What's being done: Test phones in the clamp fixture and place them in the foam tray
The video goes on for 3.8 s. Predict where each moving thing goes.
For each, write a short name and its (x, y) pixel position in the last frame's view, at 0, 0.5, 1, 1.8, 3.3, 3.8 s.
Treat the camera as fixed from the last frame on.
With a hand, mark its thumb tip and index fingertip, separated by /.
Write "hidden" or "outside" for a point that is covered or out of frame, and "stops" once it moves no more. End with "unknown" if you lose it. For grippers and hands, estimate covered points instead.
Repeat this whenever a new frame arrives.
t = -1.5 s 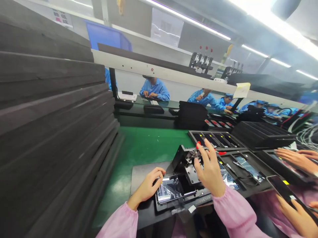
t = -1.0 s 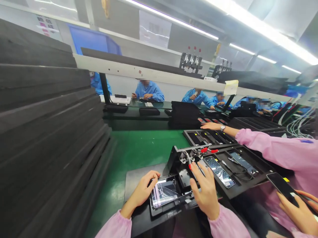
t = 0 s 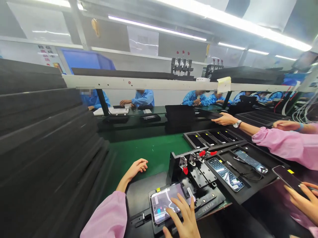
black sliding phone holder plate: (166, 221) (166, 221) (166, 221) (166, 221) (166, 221) (174, 219)
left hand: (146, 161)/(148, 163) (132, 149)/(134, 149) (132, 149)/(133, 148) (136, 150)/(134, 150) (149, 210)/(156, 182) (156, 233)/(157, 188)
right hand: (168, 223)/(167, 211) (156, 227)/(160, 200) (164, 225)/(169, 205) (187, 224)/(186, 234) (185, 174)/(190, 177) (183, 170)/(189, 175)

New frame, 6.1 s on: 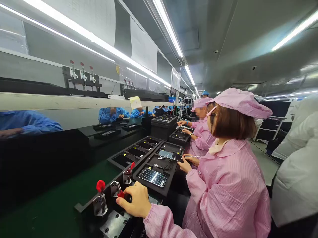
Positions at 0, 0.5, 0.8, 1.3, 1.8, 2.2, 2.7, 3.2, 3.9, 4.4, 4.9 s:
red-handled toggle clamp lever: (121, 195) (121, 196) (122, 196) (121, 196) (121, 197) (123, 179) stops
red-handled toggle clamp lever: (133, 165) (133, 165) (133, 165) (133, 165) (133, 165) (134, 170) (136, 176) (132, 184) stops
right hand: (117, 201)/(123, 200) (118, 201)/(124, 200) (118, 200)/(123, 199) (118, 200)/(123, 200) (117, 199)/(123, 202) (137, 174)/(136, 178) (140, 176)/(137, 174) (138, 180)/(138, 177) (128, 187)/(130, 193) stops

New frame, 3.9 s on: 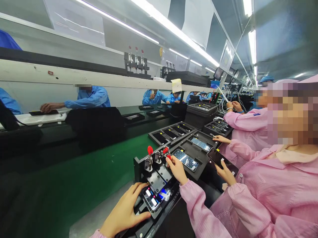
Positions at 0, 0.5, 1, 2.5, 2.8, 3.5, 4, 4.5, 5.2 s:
smartphone with yellow sticker: (156, 197) (155, 198) (155, 197) (140, 216) outside outside outside outside (102, 172)
black sliding phone holder plate: (161, 208) (161, 208) (161, 207) (148, 230) outside outside stops
red-handled toggle clamp lever: (169, 157) (169, 158) (169, 158) (175, 147) stops
left hand: (149, 213)/(149, 186) (150, 214)/(149, 186) (150, 217)/(149, 187) outside/(126, 207) outside/(69, 234) outside outside outside outside
right hand: (167, 158)/(168, 164) (167, 158)/(168, 163) (167, 158)/(168, 164) (170, 194)/(166, 198) outside/(112, 216) (126, 228)/(110, 217) outside/(106, 209) outside (89, 172)/(108, 151)

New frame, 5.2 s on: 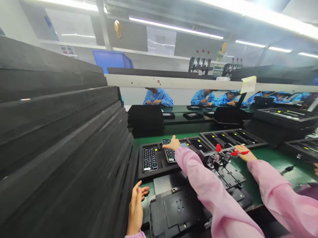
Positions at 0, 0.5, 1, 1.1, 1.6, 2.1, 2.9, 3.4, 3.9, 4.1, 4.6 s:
smartphone with yellow sticker: (184, 145) (182, 144) (180, 143) (178, 140) (171, 211) (177, 209) (181, 205) (180, 207) (181, 206) (181, 206) (185, 204)
black sliding phone holder plate: (176, 212) (176, 212) (176, 212) (176, 212) (176, 212) (176, 212) (176, 212) (176, 212) (176, 212) (176, 212) (197, 218)
left hand: (138, 188)/(141, 182) (139, 187)/(141, 181) (140, 187)/(142, 181) (140, 187)/(142, 181) (152, 191)/(156, 183) (162, 194)/(164, 184) (164, 191)/(165, 184) (165, 192)/(166, 184) (167, 192)/(167, 184) (167, 192)/(167, 185) (168, 190)/(167, 182)
right hand: (163, 147)/(173, 137) (173, 142)/(179, 135) (177, 145)/(183, 136) (176, 146)/(181, 132) (181, 229)/(163, 188) (191, 226)/(168, 185) (187, 183)/(182, 168) (184, 185)/(182, 170) (194, 179)/(188, 172) (197, 182)/(190, 172) (203, 179)/(198, 172)

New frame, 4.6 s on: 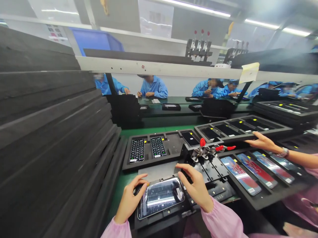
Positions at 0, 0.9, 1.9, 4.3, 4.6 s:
smartphone with yellow sticker: (160, 197) (175, 192) (177, 191) (173, 194) (173, 194)
black sliding phone holder plate: (163, 215) (183, 205) (177, 207) hidden (188, 198)
red-handled toggle clamp lever: (203, 142) (209, 156) (197, 163) stops
left hand: (147, 183)/(148, 175) (173, 181)/(172, 175) (168, 179)/(170, 168) (181, 135)/(185, 130) unknown
right hand: (181, 174)/(177, 167) (215, 159)/(210, 152) (174, 213)/(174, 200) unknown

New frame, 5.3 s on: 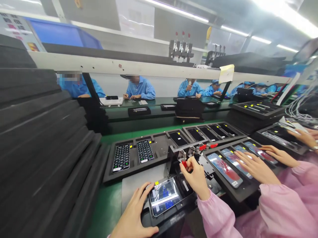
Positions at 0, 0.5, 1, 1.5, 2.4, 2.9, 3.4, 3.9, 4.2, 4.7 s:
smartphone with yellow sticker: (166, 196) (167, 197) (166, 197) (168, 195) (172, 192) (170, 191) (170, 193) (173, 193) stops
black sliding phone holder plate: (170, 211) (171, 208) (172, 208) (174, 206) (181, 203) stops
red-handled toggle clamp lever: (184, 165) (184, 164) (184, 164) (187, 144) stops
red-handled toggle clamp lever: (203, 147) (203, 147) (203, 147) (203, 147) (194, 159) stops
left hand: (152, 227)/(154, 185) (149, 228)/(152, 194) (150, 225)/(152, 195) (159, 224)/(158, 192) (165, 215)/(165, 181) (164, 211)/(162, 179) (166, 212)/(163, 180) (166, 215)/(163, 180) stops
right hand: (182, 164)/(189, 168) (182, 164)/(188, 168) (182, 164)/(188, 168) (200, 161)/(205, 160) (199, 171)/(203, 160) (192, 157)/(196, 160) (192, 157)/(195, 162) stops

